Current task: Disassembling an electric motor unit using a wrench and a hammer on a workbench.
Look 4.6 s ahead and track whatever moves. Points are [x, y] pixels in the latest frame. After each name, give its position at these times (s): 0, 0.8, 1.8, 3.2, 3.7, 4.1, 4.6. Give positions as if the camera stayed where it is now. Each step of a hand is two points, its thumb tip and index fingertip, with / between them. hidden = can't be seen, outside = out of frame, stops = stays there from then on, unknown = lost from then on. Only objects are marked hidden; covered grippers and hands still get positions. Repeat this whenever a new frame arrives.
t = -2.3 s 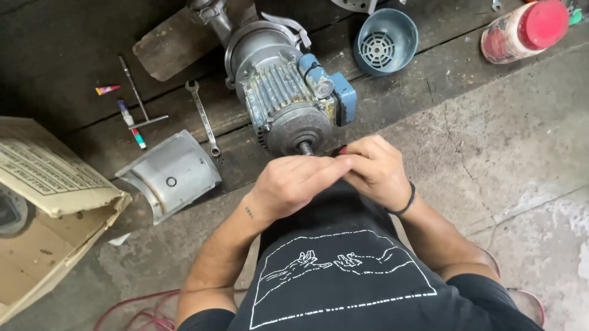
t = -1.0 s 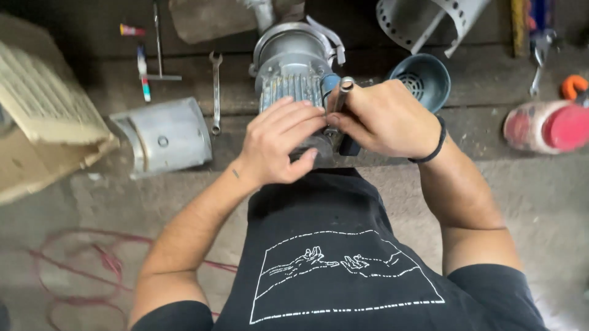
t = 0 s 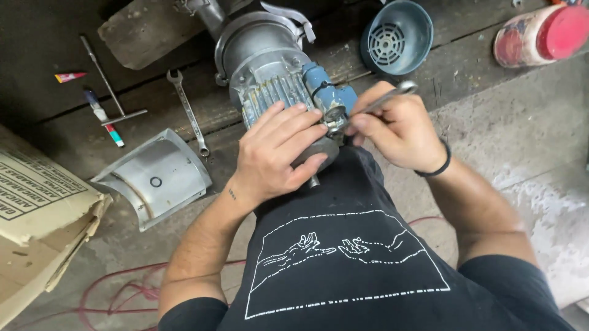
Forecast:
silver combination wrench: [373, 107] [382, 109] [441, 112] [423, 105] [379, 109] [376, 109] [303, 157]
left hand: [329, 155]/[326, 128] [330, 155]/[325, 130] [325, 161]/[329, 130] [326, 143]/[337, 141] [328, 146]/[326, 123] [328, 150]/[325, 125] [320, 148]/[314, 122]
right hand: [352, 114]/[351, 116] [378, 110]/[371, 111] [432, 120]/[429, 106] [415, 109]/[409, 105] [372, 113]/[364, 111] [366, 116]/[362, 112] [299, 163]/[298, 151]

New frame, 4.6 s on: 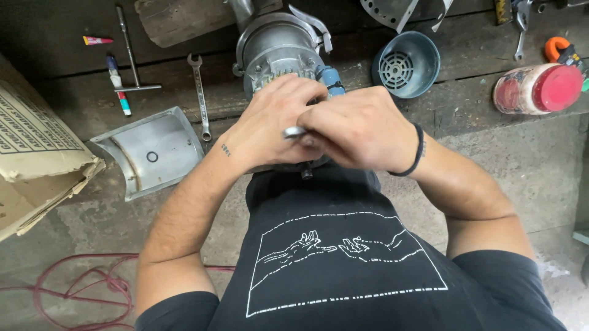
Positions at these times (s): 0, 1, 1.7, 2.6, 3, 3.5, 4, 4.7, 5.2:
silver combination wrench: [306, 131] [343, 107] [363, 99] [398, 136] [389, 128] [384, 124] [385, 97] [224, 115] [221, 129]
left hand: [322, 138]/[321, 114] [328, 145]/[323, 120] [331, 146]/[328, 117] [335, 148]/[322, 132] [337, 138]/[328, 130] [339, 125]/[330, 129] [242, 163]/[241, 158] [278, 184]/[238, 127] [301, 157]/[289, 137]
right hand: [301, 135]/[302, 126] [327, 114]/[326, 108] [350, 107]/[347, 106] [394, 138]/[386, 145] [380, 133]/[376, 139] [378, 128]/[372, 130] [373, 105]/[372, 101] [237, 127]/[238, 116] [234, 139]/[242, 119]

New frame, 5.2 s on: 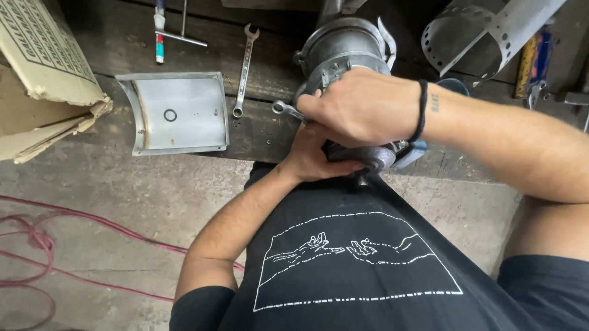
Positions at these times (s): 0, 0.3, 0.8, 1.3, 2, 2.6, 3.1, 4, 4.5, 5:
silver combination wrench: [302, 115] [319, 96] [372, 105] [289, 122] [379, 105] [345, 104] [301, 119] [289, 136] [336, 143] [389, 151]
left hand: [359, 165]/[349, 142] [359, 164]/[347, 119] [364, 170]/[347, 119] [351, 165]/[341, 138] [360, 168]/[347, 117] [357, 166]/[345, 112] [354, 168]/[343, 135] [355, 161]/[342, 131] [350, 169]/[345, 131] [353, 172]/[342, 138]
right hand: [313, 129]/[326, 112] [325, 119]/[328, 108] [359, 120]/[357, 110] [292, 134]/[304, 129] [368, 115]/[368, 112] [342, 114]/[340, 104] [310, 132]/[312, 124] [299, 137]/[305, 134] outside outside

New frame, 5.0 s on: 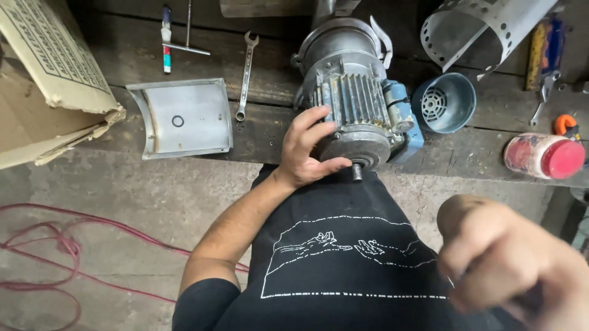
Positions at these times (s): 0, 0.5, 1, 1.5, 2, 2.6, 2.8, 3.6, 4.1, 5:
silver combination wrench: [377, 137] [438, 143] [353, 131] [358, 146] [351, 124] [340, 137] [345, 129] [343, 127] [342, 124] [341, 130]
left hand: [348, 163]/[335, 130] [347, 161]/[333, 130] [336, 165]/[330, 98] [320, 156]/[335, 99] [320, 145]/[336, 101] [320, 147]/[334, 105] [320, 144]/[336, 103] [322, 136]/[336, 104] stops
right hand: [513, 325]/outside [436, 149]/[405, 159] [342, 140]/[337, 113] [340, 147]/[334, 129] [346, 134]/[337, 126] [347, 141]/[349, 132] [350, 134]/[353, 126] [350, 136]/[348, 126] [350, 135]/[346, 125] [356, 129]/[333, 131]

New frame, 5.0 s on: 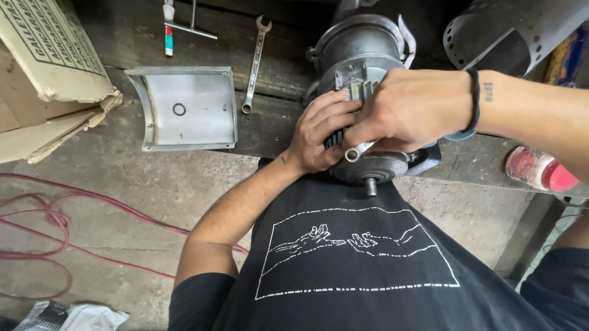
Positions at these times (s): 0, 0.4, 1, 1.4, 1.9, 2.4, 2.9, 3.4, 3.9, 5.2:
silver combination wrench: [362, 148] [361, 153] [360, 153] [373, 149] [364, 152] [366, 133] [365, 145] [365, 142] [366, 140] [366, 137]
right hand: [377, 148]/[354, 149] [365, 154]/[341, 156] [361, 149]/[341, 155] [361, 157]/[353, 154] [366, 150]/[351, 153] [369, 156]/[355, 152] [374, 142]/[350, 152] [372, 142]/[349, 149] [369, 145]/[355, 150] [369, 156]/[351, 151]

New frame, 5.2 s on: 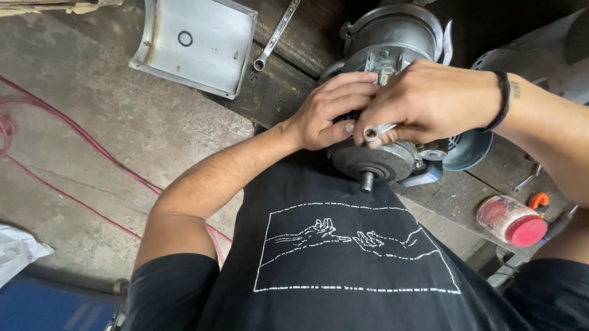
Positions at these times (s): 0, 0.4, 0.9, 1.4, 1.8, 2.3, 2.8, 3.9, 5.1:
silver combination wrench: [380, 130] [373, 133] [445, 140] [430, 148] [430, 147] [428, 141] [411, 92] [472, 191] [505, 168]
left hand: [353, 129]/[376, 103] [354, 129]/[370, 108] [348, 128]/[375, 107] [349, 131]/[374, 120] [351, 128]/[373, 121] [352, 126]/[374, 122] [347, 128]/[369, 114] [373, 74]/[389, 58] [363, 53]/[368, 54]
right hand: [377, 150]/[359, 140] [373, 147]/[362, 140] [453, 138]/[445, 132] [421, 146]/[416, 141] [423, 145]/[418, 141] [412, 140]/[408, 137] [394, 113]/[396, 108] [478, 193]/[458, 186] [523, 167]/[497, 167]

